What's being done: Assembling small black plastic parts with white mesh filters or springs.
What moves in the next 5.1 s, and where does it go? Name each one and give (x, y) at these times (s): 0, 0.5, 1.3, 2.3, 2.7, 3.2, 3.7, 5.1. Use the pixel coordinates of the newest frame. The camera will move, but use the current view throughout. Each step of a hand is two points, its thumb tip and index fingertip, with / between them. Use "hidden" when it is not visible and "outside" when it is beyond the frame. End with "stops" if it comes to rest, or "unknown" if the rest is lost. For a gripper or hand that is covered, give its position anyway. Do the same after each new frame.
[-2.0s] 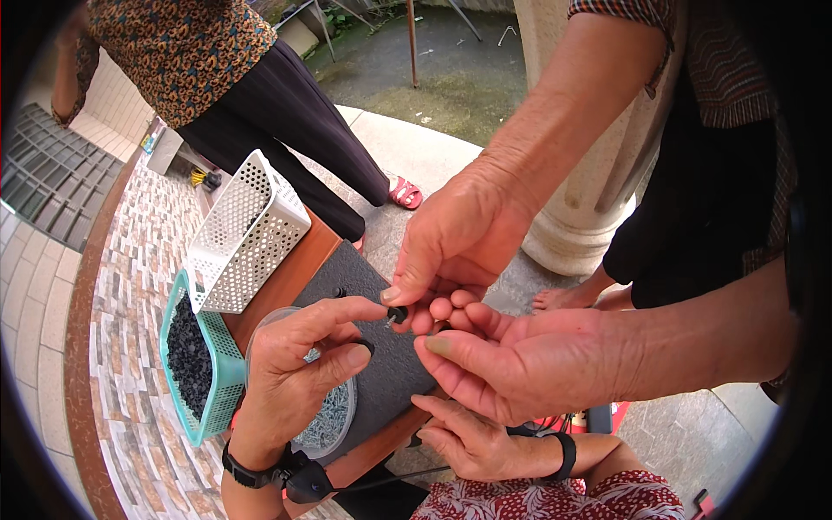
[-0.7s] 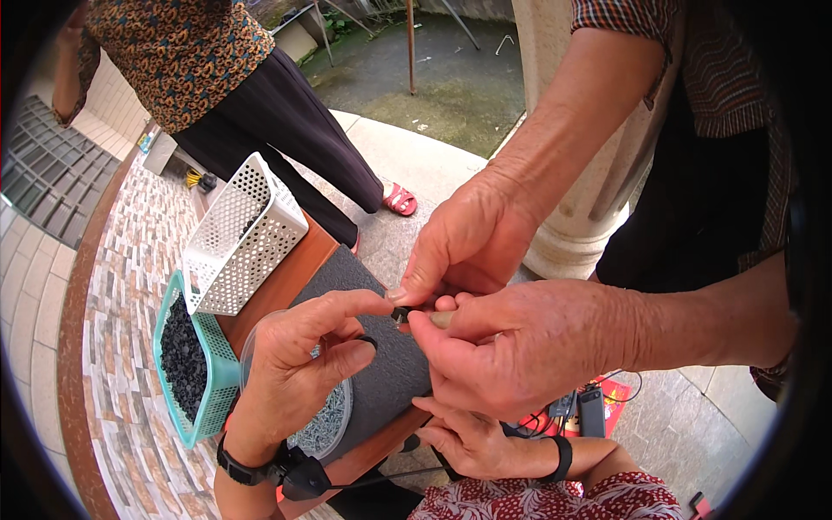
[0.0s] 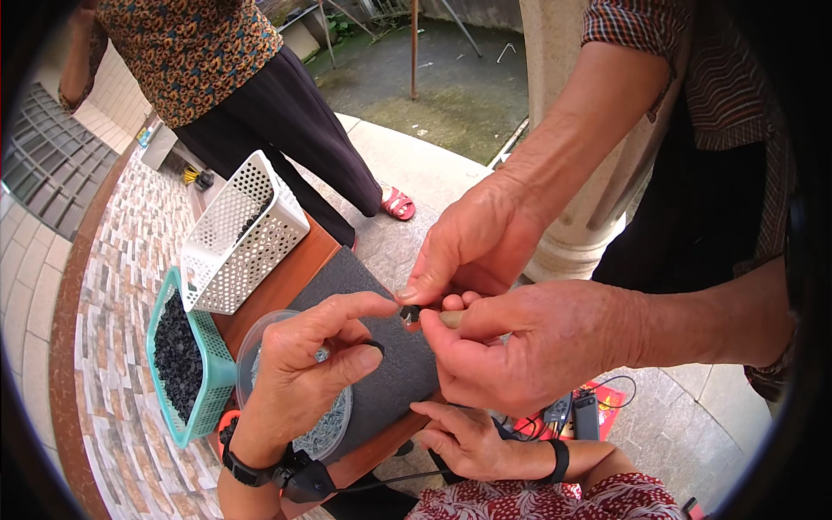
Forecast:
black plastic cap: (374, 347) (383, 342) (380, 359) (409, 385) (419, 394) (359, 377) (373, 373) (364, 369)
left hand: (390, 363)/(386, 314) (398, 359)/(398, 307) (393, 369)/(384, 322) (415, 386)/(418, 317) (414, 397)/(410, 350) (346, 360)/(357, 345) (360, 359)/(366, 341) (350, 346)/(359, 326)
right hand: (422, 436)/(418, 406) (424, 437)/(420, 407) (431, 437)/(423, 406) (423, 445)/(420, 414) (427, 445)/(420, 416) (419, 447)/(411, 408) (391, 424)/(386, 373) (390, 434)/(382, 402)

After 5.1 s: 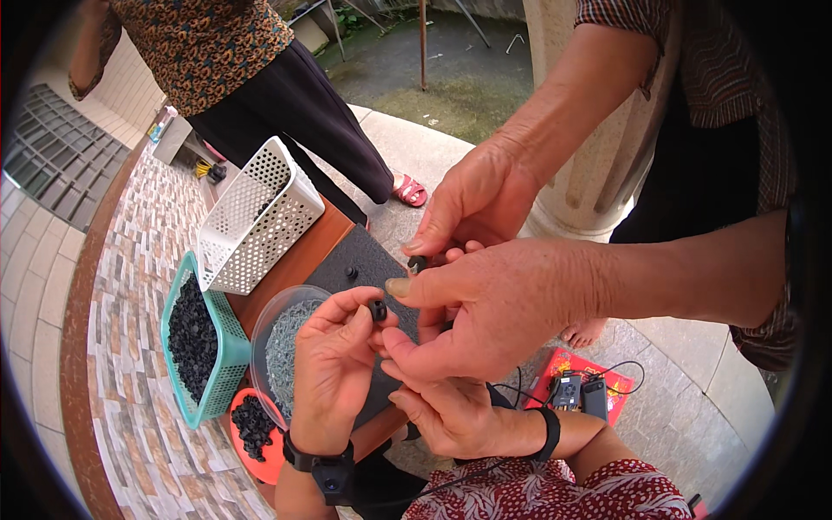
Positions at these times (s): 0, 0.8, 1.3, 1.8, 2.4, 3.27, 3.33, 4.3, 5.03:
black plastic cap: hidden hidden hidden hidden (260, 461) (272, 446) (274, 446) (304, 436) (305, 440)
left hand: (363, 308)/(372, 290) (396, 292)/(388, 252) (293, 390)/(285, 361) (295, 422)/(285, 409) (264, 466)/(258, 460) (264, 449)/(271, 436) (262, 450)/(272, 436) (307, 443)/(296, 420) (297, 445)/(301, 429)
right hand: (400, 399)/(393, 363) (410, 405)/(400, 386) (413, 413)/(402, 401) (343, 379)/(330, 379) (297, 364)/(288, 365) (329, 403)/(315, 399) (322, 418)/(307, 410) (319, 440)/(304, 436) (348, 386)/(333, 384)

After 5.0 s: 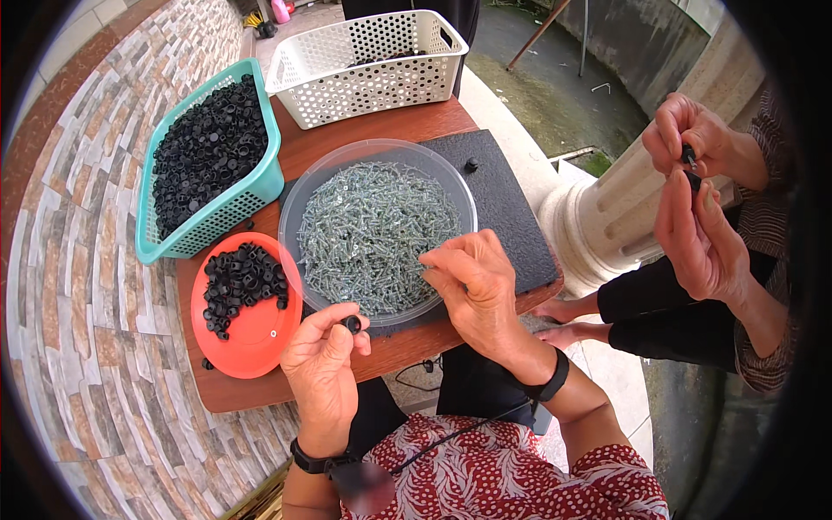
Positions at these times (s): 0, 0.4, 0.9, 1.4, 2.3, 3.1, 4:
black plastic cap: (351, 324) (355, 325) (364, 314) (383, 279) hidden (409, 334) (357, 366)
small silver screw: hidden hidden (404, 266) (398, 255) (386, 259) hidden (376, 371)
left hand: (340, 328)/(347, 307) (341, 325)/(349, 307) (349, 314)/(361, 298) (389, 279)/(383, 253) (387, 269)/(384, 259) (385, 322)/(402, 320) (340, 381)/(350, 347)
right hand: (433, 274)/(427, 263) (415, 275)/(411, 273) (415, 264)/(421, 260) (408, 243)/(408, 244) (399, 259)/(401, 257) (407, 318)/(403, 309) (395, 372)/(388, 363)

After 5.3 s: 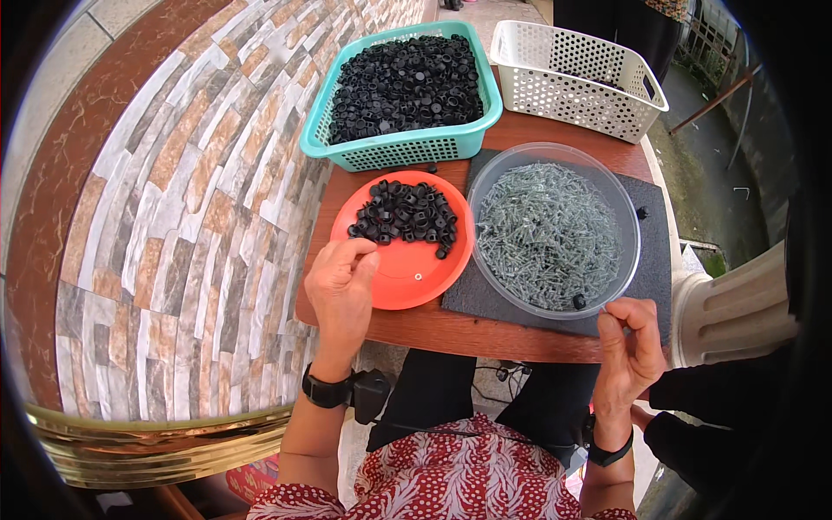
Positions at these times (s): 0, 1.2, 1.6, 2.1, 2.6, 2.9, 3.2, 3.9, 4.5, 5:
small black plastic insert: hidden (460, 304) (515, 330) (528, 335) (532, 340) (534, 337) (557, 336) (593, 345) (622, 340) (631, 337)
small silver screw: hidden (525, 325) (526, 335) hidden hidden hidden hidden hidden (624, 341) (635, 332)
left hand: (376, 258)/(376, 249) (457, 310)/(459, 288) (513, 342)/(510, 313) (527, 346)/(525, 324) (526, 350)/(531, 332) (530, 349)/(529, 324) (551, 344)/(549, 324) (596, 353)/(586, 335) (617, 337)/(619, 327) (629, 329)/(631, 326)
right hand: (602, 319)/(611, 311) (531, 336)/(544, 324) (536, 347)/(545, 334) (545, 345)/(555, 339) (538, 352)/(551, 342) (541, 353)/(549, 343) (569, 347)/(580, 336) (601, 354)/(620, 349) (637, 365)/(665, 340) (629, 379)/(661, 354)

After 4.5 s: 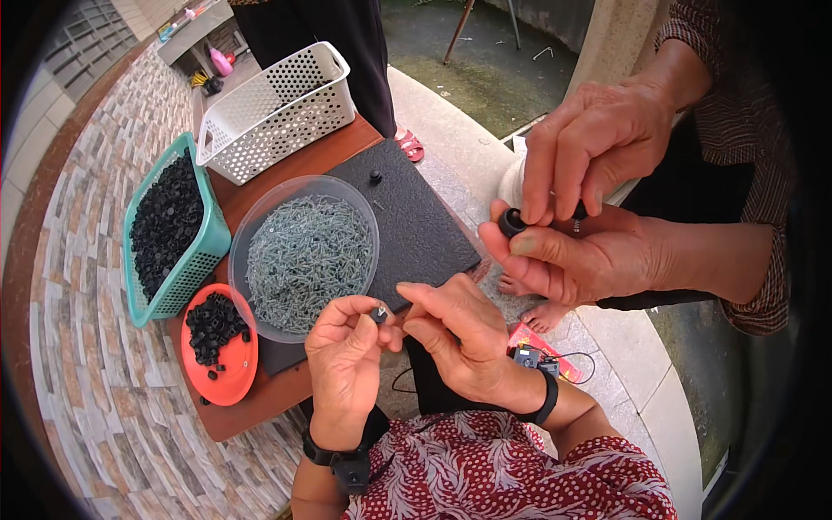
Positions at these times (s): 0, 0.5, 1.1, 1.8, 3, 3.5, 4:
black plastic cap: (339, 305) (339, 305) (339, 305) (339, 305) (299, 347) (403, 323) (430, 306)
small black plastic insert: (378, 315) (392, 303) (353, 327) (320, 350) (268, 396) (388, 373) (425, 353)
small silver screw: (381, 313) (394, 295) (353, 323) (322, 346) (271, 394) (398, 376) (435, 356)
left hand: (363, 319)/(369, 306) (377, 301)/(388, 292) (338, 326)/(347, 316) (304, 351)/(317, 343) (252, 395)/(265, 386) (381, 362)/(384, 321) (422, 338)/(421, 300)
right hand: (407, 324)/(404, 289) (416, 338)/(418, 299) (384, 344)/(370, 306) (353, 326)/(330, 306) (284, 368)/(271, 348) (406, 348)/(399, 309) (435, 324)/(426, 284)

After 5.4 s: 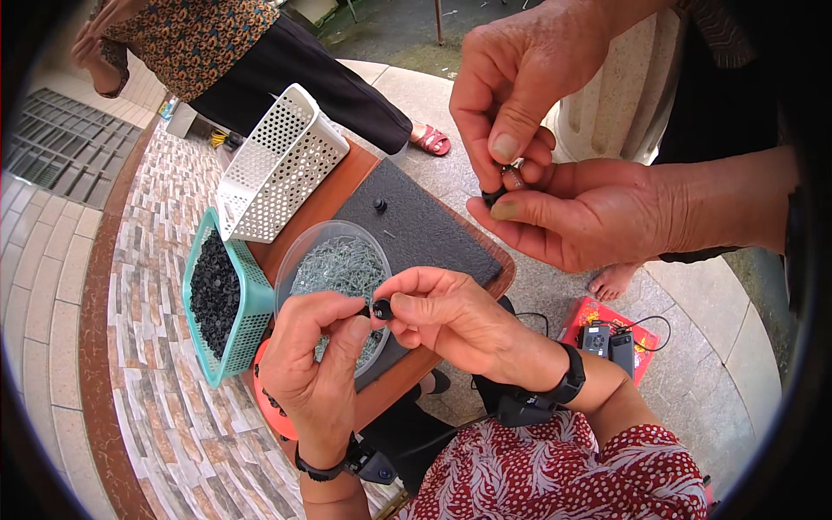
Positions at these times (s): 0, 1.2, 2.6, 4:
black plastic cap: (382, 309) (381, 308) (382, 313) (382, 330)
small black plastic insert: (364, 311) hidden (374, 312) (370, 334)
left hand: (370, 318)/(356, 307) (377, 311)/(367, 301) (378, 325)/(368, 313) (376, 342)/(356, 327)
right hand: (400, 295)/(380, 294) (395, 295)/(382, 293) (393, 311)/(386, 305) (396, 330)/(386, 316)

